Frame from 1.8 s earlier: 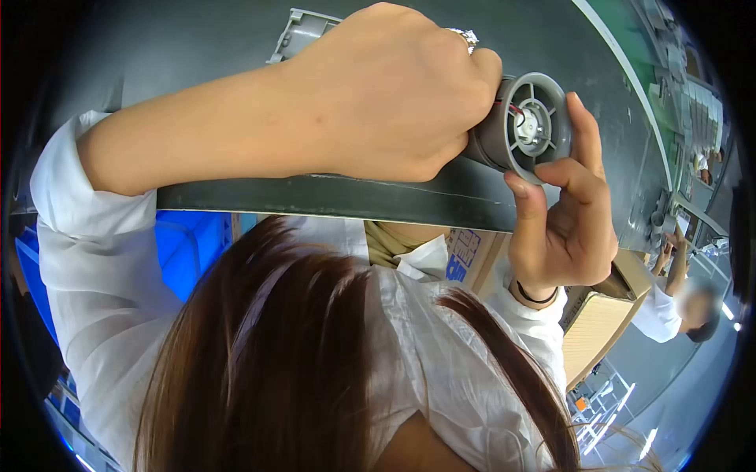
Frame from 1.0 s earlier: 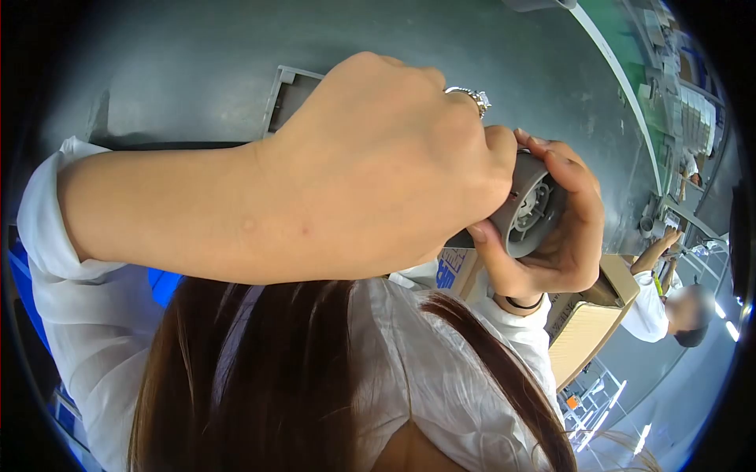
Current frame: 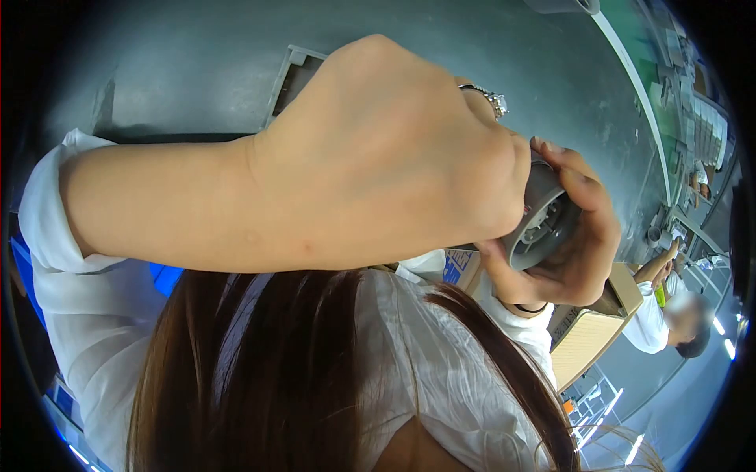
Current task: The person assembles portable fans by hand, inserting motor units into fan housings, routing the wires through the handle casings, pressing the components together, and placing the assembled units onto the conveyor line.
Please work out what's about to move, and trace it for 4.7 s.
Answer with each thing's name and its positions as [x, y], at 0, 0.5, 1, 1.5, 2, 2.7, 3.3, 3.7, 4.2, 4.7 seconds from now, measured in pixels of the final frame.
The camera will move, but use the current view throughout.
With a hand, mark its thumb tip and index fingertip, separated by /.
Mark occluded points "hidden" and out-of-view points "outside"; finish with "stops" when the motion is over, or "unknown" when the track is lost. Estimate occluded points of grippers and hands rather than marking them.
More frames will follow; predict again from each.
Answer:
gray fan housing with handle: [521, 189] [516, 174] [474, 164] [454, 149] [444, 127] [435, 110] [409, 109] [407, 119] [444, 138] hidden
round gray motor unit with wires: [541, 217] [533, 222] [491, 264] [453, 257] [479, 221] [482, 184] [460, 169] [445, 154] [409, 134] hidden
left hand: [425, 144]/[435, 157] [418, 156]/[420, 155] [352, 204]/[359, 159] [329, 178]/[328, 135] [315, 174]/[336, 130] [324, 135]/[363, 114] [269, 145]/[282, 133] [257, 150]/[271, 130] [298, 150]/[329, 100] unknown
right hand: [462, 224]/[561, 165] [431, 260]/[560, 165] [381, 276]/[558, 207] [362, 265]/[523, 206] [372, 251]/[542, 112] [397, 207]/[526, 87] [401, 167]/[506, 68] [404, 168]/[516, 82] [413, 177]/[532, 92] [458, 213]/[557, 140]

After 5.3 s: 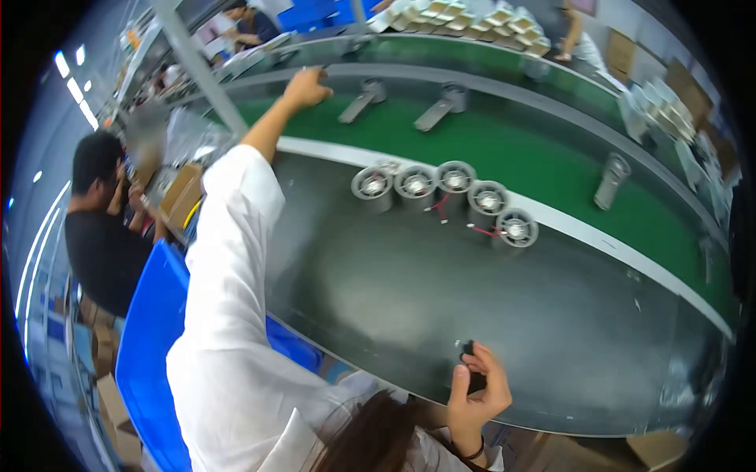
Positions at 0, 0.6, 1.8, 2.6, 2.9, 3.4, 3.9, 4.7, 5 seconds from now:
gray fan housing with handle: hidden [251, 155] [464, 351] [475, 357] [477, 291] [468, 297] [481, 300] stops
round gray motor unit with wires: [516, 230] [516, 230] [516, 230] [516, 230] [516, 230] [514, 233] [548, 299] [518, 332] [523, 337]
left hand: [330, 92]/[323, 75] [234, 159]/[234, 140] [461, 305]/[461, 275] [447, 332]/[465, 331] [459, 276]/[456, 281] [446, 310]/[459, 285] [469, 316]/[494, 256] [460, 326]/[458, 320] [468, 309]/[454, 326]
right hand: [458, 366]/[476, 349] [454, 368]/[463, 349] [429, 382]/[498, 349] [456, 404]/[504, 362] [525, 307]/[551, 255] [497, 250]/[517, 207] [533, 306]/[560, 263] [497, 334]/[537, 293] [481, 343]/[525, 313]

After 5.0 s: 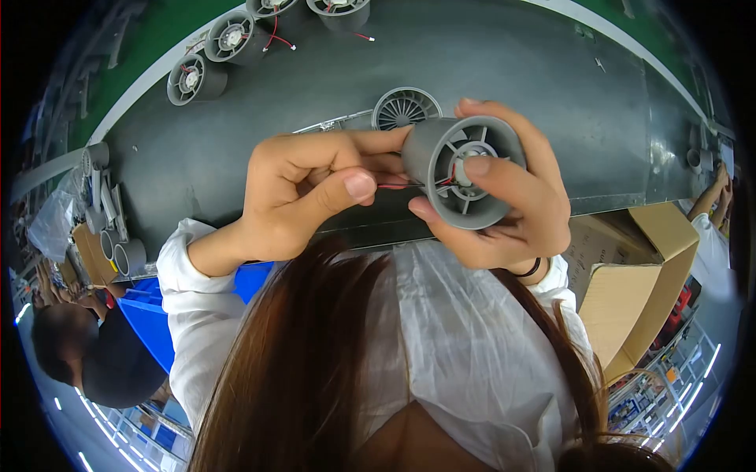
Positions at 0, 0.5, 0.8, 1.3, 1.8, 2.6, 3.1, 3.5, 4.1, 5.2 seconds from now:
gray fan housing with handle: [390, 113] [390, 113] [390, 113] [391, 124] [396, 122] [335, 142] [320, 151] [341, 146] [383, 143] [376, 144]
round gray motor unit with wires: [470, 172] [455, 156] [430, 189] [464, 129] [423, 124] [391, 134] [381, 140] [373, 140] [386, 118] [395, 146]
left hand: [367, 175]/[364, 197] [366, 173]/[326, 198] [373, 185]/[333, 201] [325, 169]/[309, 128] [350, 153]/[347, 119] [342, 150]/[358, 120] [342, 165]/[350, 128] [351, 159]/[352, 120] [348, 145]/[353, 127] [343, 156]/[347, 141]
right hand: [415, 197]/[459, 152] [410, 191]/[436, 152] [400, 204]/[404, 188] [442, 140]/[443, 126] [424, 133]/[414, 124] [387, 168]/[407, 144] [357, 184]/[383, 154] [367, 183]/[369, 151] [412, 137]/[413, 105] [401, 180]/[412, 157]

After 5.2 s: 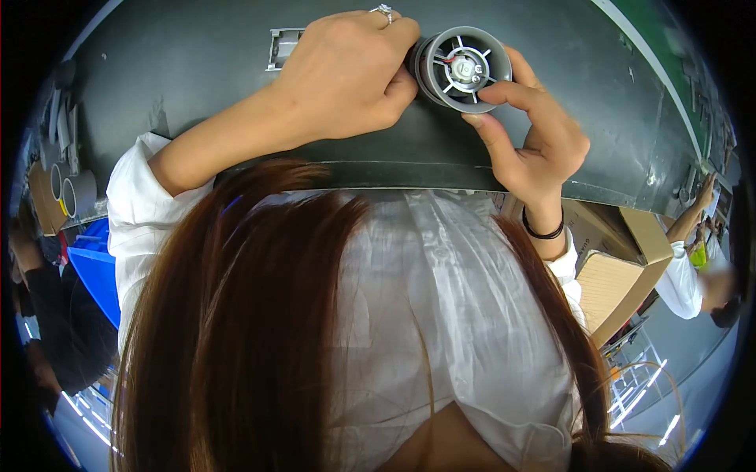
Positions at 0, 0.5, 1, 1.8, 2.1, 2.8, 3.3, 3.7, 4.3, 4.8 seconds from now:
gray fan housing with handle: [418, 68] [413, 73] [449, 104] [435, 93] [436, 93] [410, 103] [405, 109] [414, 109] [534, 108] hidden
round gray motor unit with wires: [465, 70] [453, 72] [476, 144] [466, 114] [467, 108] [447, 113] [433, 114] [453, 116] [592, 133] hidden
left hand: [391, 66]/[402, 48] [393, 76]/[396, 59] [386, 124]/[391, 116] [384, 119]/[399, 103] [385, 123]/[392, 110] [357, 119]/[361, 110] [333, 135]/[344, 124] [343, 144]/[347, 135] [381, 115]/[414, 63] unknown
right hand: [461, 110]/[489, 87] [417, 104]/[447, 28] [410, 182]/[496, 99] [418, 145]/[474, 72] [431, 133]/[485, 62] [424, 140]/[467, 63] [419, 139]/[449, 67] [421, 139]/[455, 68] [476, 123]/[528, 77] [483, 106]/[487, 89]

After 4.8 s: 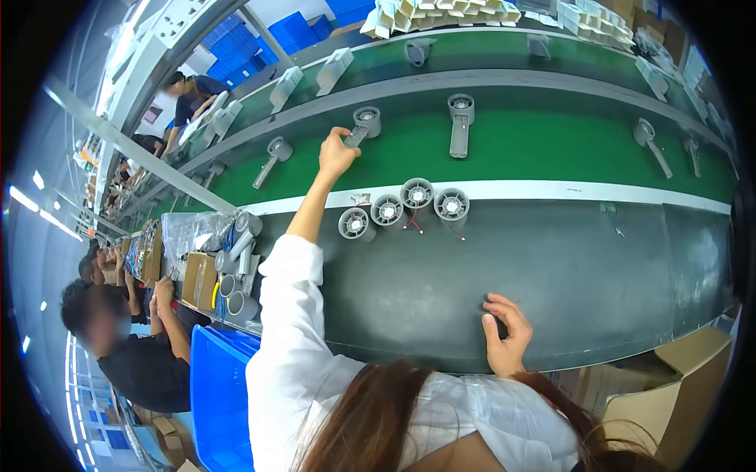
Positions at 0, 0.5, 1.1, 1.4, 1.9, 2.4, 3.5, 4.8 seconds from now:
gray fan housing with handle: [361, 130] [331, 148] stops
round gray motor unit with wires: [367, 117] [333, 131] stops
gray fan housing with handle: hidden hidden [240, 196] [242, 172] [471, 301] [477, 285] [457, 270] [459, 293]
round gray motor unit with wires: [451, 206] [451, 206] [451, 206] [451, 206] [451, 206] [451, 206] [452, 207] [509, 260]
left hand: [358, 151]/[344, 132] [265, 178]/[251, 167] [244, 189]/[234, 175] [206, 169]/[245, 132] [467, 274]/[493, 290] [443, 310]/[467, 266] [431, 258]/[453, 300] [452, 314]/[435, 279]
right hand: [487, 317]/[489, 307] [479, 316]/[478, 309] [475, 316]/[474, 311] [470, 322]/[471, 310] [471, 325]/[488, 260] [474, 300]/[489, 268] [438, 223]/[440, 195] [511, 275]/[500, 238]

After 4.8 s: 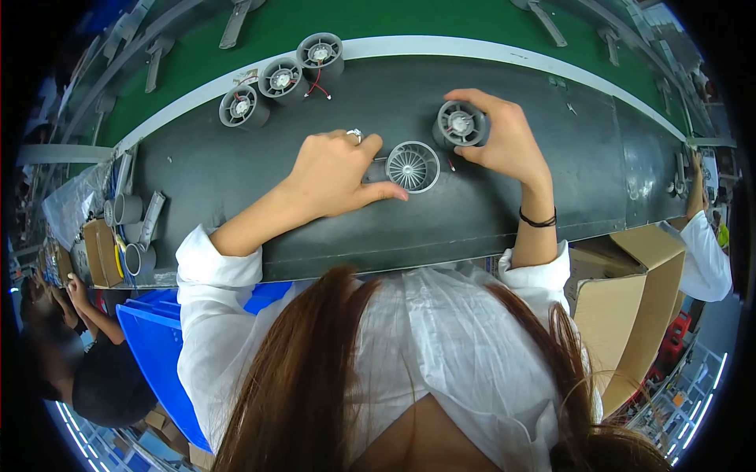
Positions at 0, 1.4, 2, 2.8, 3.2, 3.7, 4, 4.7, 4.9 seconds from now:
gray fan housing with handle: [400, 169] [402, 153] [402, 153] [391, 168] [396, 170] [399, 170] [400, 169] [392, 169] [394, 175]
round gray motor unit with wires: [461, 124] [465, 178] [450, 183] [461, 161] [432, 160] [423, 159] [429, 156] [417, 156] [421, 169]
left hand: [397, 198]/[365, 154] [382, 200]/[357, 209] [374, 197]/[345, 203] [356, 185]/[338, 158] [372, 192]/[366, 157] [390, 186]/[381, 176] [378, 178]/[379, 174] stops
right hand: [467, 142]/[451, 97] [434, 202]/[448, 172] [422, 206]/[427, 182] [447, 177]/[444, 161] [420, 179]/[417, 160] [410, 179]/[407, 162] [411, 183]/[414, 158] [396, 191]/[410, 166] [404, 200]/[414, 175]

